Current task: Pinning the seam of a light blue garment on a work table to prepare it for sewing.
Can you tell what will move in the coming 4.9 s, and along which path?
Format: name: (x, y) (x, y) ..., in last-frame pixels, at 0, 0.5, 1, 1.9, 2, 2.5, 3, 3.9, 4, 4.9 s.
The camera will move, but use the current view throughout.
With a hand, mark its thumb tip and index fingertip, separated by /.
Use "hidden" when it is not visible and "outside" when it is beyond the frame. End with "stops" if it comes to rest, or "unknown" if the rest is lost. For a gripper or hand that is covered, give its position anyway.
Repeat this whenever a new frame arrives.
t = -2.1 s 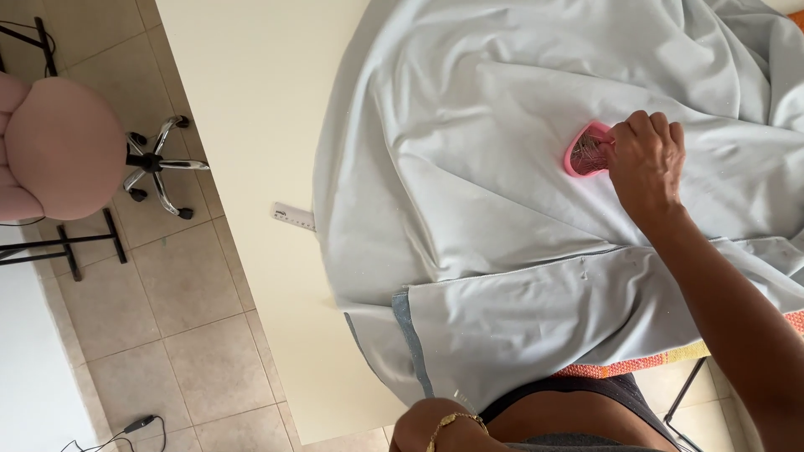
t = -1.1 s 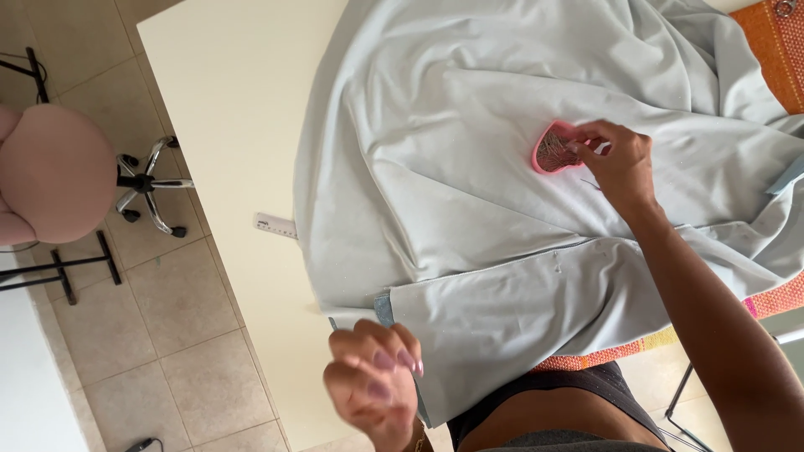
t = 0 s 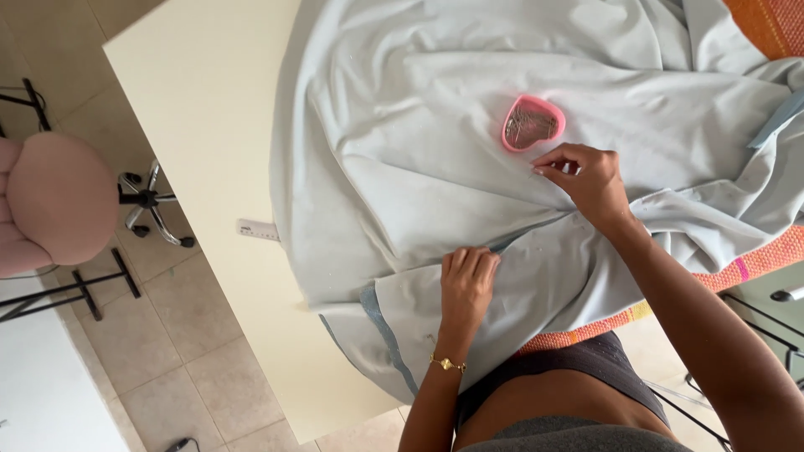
sewing pin: (533, 168) (517, 239) (520, 237) (509, 265) (505, 265) (502, 260) (496, 264) hidden hidden (538, 258)
left hand: (497, 255)/(496, 264) (492, 249)/(483, 249) (506, 251)/(486, 248) (505, 243)/(506, 248) (503, 243)/(506, 245) (505, 246)/(508, 246) (492, 244)/(499, 240) (458, 300)/(448, 284) (445, 326)/(421, 328) (423, 306)/(416, 305)
right hand: (541, 174)/(537, 162) (533, 249)/(528, 247) (528, 249)/(528, 249) (510, 267)/(509, 263) (509, 269)/(510, 266) (506, 266)/(518, 259) (502, 272)/(518, 263) (538, 268)/(539, 251) (556, 279)/(555, 268) (540, 129)/(541, 129)

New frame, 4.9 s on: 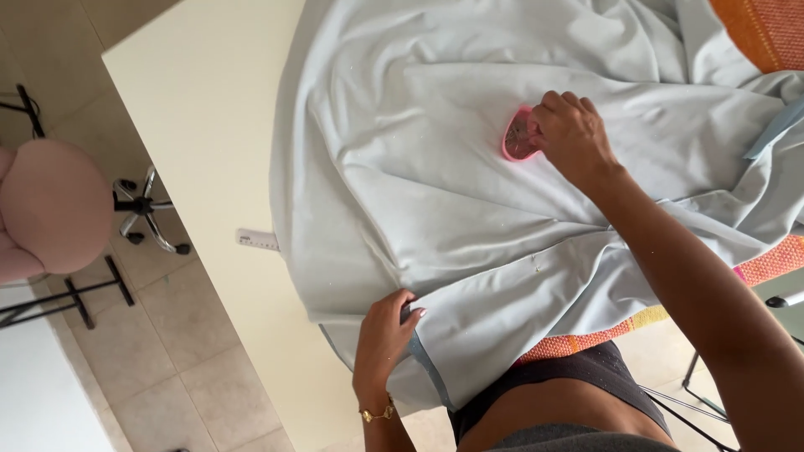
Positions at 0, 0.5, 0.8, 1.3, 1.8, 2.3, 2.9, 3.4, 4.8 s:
light blue garment: (502, 188) (501, 189) (504, 191) (505, 187) (507, 186) (507, 186) (520, 187) (512, 193) (510, 199)
sewing pin: hidden hidden hidden hidden (525, 134) (555, 167) (535, 261) hidden hidden
left hand: (424, 312)/(417, 311) (407, 312)/(403, 308) (384, 318)/(388, 317) (370, 316)/(373, 316) (357, 326)/(360, 322) (399, 321)/(404, 302) (497, 276)/(495, 277) (502, 281)/(503, 278) (504, 274)/(496, 277)
right hand: (539, 135)/(541, 135) (533, 137)/(515, 134) (539, 137)/(530, 131) (533, 130)/(530, 136) (537, 134)/(526, 134) (555, 165)/(561, 162) (542, 281)/(539, 276) (529, 299)/(529, 291) (519, 297)/(521, 295)

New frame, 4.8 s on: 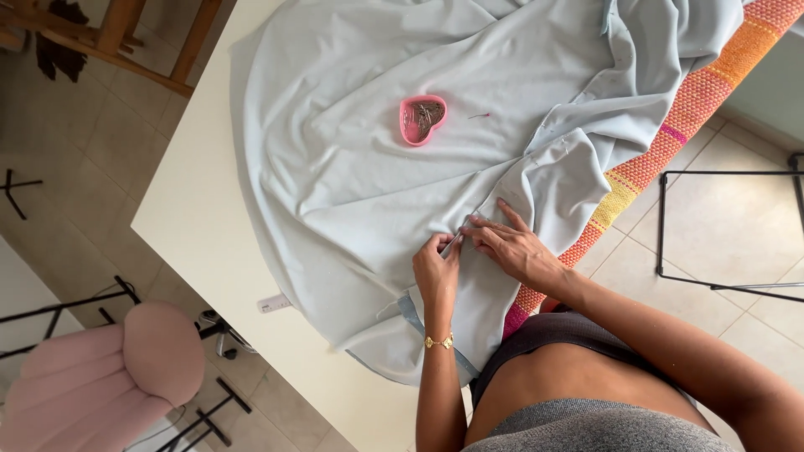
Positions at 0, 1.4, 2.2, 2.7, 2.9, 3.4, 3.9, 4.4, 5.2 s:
left hand: (460, 238)/(457, 244) (464, 239)/(462, 235) (465, 240)/(464, 237) (469, 245)/(467, 243) (471, 246)/(469, 244) (458, 241)/(459, 237) (459, 245)/(452, 241) (446, 246)/(440, 234) (426, 279)/(410, 271)
right hand: (474, 250)/(477, 248) (479, 251)/(480, 248) (477, 252)/(479, 247) (479, 250)/(486, 243) (479, 251)/(489, 244) (477, 255)/(489, 250) (476, 254)/(492, 250) (474, 238)/(474, 228) (462, 259)/(448, 241)

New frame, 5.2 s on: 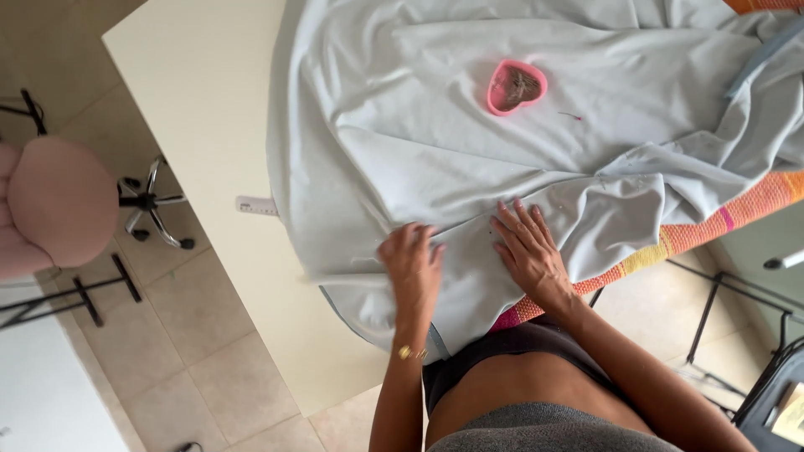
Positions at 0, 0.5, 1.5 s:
left hand: (438, 246)/(431, 232) (459, 237)/(455, 245) (454, 234)/(445, 227)
right hand: (494, 243)/(490, 219) (484, 250)/(473, 229) (488, 248)/(464, 229)

